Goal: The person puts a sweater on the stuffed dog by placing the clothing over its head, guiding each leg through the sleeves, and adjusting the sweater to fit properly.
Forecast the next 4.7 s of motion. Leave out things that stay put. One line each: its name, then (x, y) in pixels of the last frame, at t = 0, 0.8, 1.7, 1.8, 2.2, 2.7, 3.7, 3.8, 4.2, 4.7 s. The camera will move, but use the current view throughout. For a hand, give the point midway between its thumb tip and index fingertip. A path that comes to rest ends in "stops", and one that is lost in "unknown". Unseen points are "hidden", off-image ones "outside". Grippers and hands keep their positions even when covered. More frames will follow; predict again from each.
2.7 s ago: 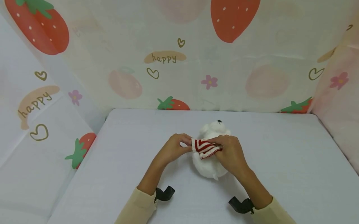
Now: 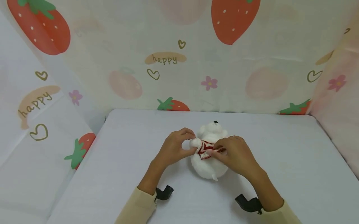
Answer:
white stuffed dog: (210, 153) (208, 153) (205, 153) (205, 153) (201, 152) (204, 152) (205, 152) (205, 153) (207, 153) (209, 153)
left hand: (193, 142) (192, 146) (192, 147) (191, 148) (186, 150) (198, 143) (203, 143) (203, 143) (208, 144) (210, 144)
right hand: (207, 149) (208, 148) (206, 145) (205, 145) (214, 145) (214, 143) (214, 143) (213, 144) (216, 145) (218, 140)

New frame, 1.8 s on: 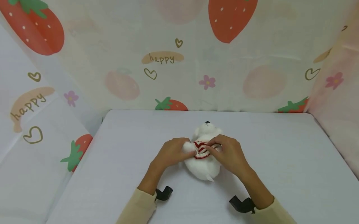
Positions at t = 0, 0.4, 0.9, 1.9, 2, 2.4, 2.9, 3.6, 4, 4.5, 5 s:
red and white striped sweater: (203, 149) (199, 148) (202, 144) (203, 144) (203, 144) (205, 144) (209, 145) (207, 145) (210, 147) stops
left hand: (190, 148) (184, 150) (197, 143) (201, 143) (201, 143) (207, 144) (209, 143) (206, 141) (206, 141) (205, 143) (208, 146)
right hand: (203, 145) (213, 145) (213, 142) (212, 142) (212, 144) (215, 145) (216, 139) (207, 147) (207, 142) (213, 141) (214, 144)

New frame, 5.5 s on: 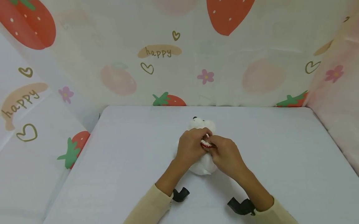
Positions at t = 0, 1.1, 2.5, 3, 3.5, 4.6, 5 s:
left hand: (207, 138) (198, 144) (185, 134) (188, 144) (189, 144) (187, 136) (189, 138)
right hand: (204, 144) (214, 141) (213, 144) (210, 146) (210, 147) (212, 137) (216, 138)

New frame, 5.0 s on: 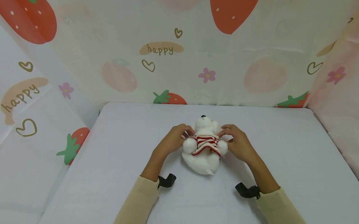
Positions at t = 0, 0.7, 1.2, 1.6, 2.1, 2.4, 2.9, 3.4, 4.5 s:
white stuffed dog: (204, 146) (207, 147) (205, 147) (206, 148) (206, 148) (207, 147) (207, 147) (206, 147) (208, 123)
left hand: (189, 136) (192, 134) (190, 135) (187, 140) (189, 153) (193, 153) (180, 152) (187, 147) (197, 127)
right hand: (216, 138) (215, 135) (216, 137) (223, 148) (217, 155) (216, 154) (227, 157) (223, 157) (209, 129)

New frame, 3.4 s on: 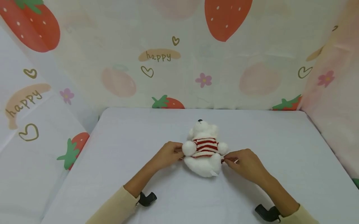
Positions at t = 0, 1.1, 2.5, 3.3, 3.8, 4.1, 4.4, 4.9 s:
white stuffed dog: (204, 149) (205, 126) (205, 154) (205, 154) (207, 155) (206, 154) (206, 153) (203, 155)
red and white striped sweater: (206, 147) (205, 140) (189, 151) (196, 140) (197, 141) (194, 141) (195, 140) (197, 139)
left hand: (185, 150) (195, 129) (196, 145) (187, 146) (191, 154) (190, 158) (193, 158) (190, 161)
right hand: (221, 158) (207, 131) (209, 143) (213, 149) (215, 153) (217, 151) (210, 159) (212, 164)

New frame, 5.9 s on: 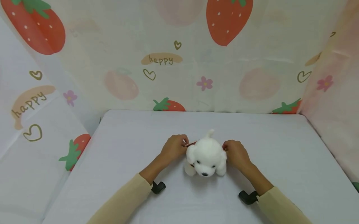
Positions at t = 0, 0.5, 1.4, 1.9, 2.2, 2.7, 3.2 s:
red and white striped sweater: (193, 144) (202, 141) (204, 140) (206, 144) stops
left hand: (185, 144) (194, 140) (193, 144) (199, 143) (199, 143) (188, 155) (190, 157)
right hand: (218, 149) (210, 142) (213, 150) (208, 151) (211, 152) (215, 157) (213, 157)

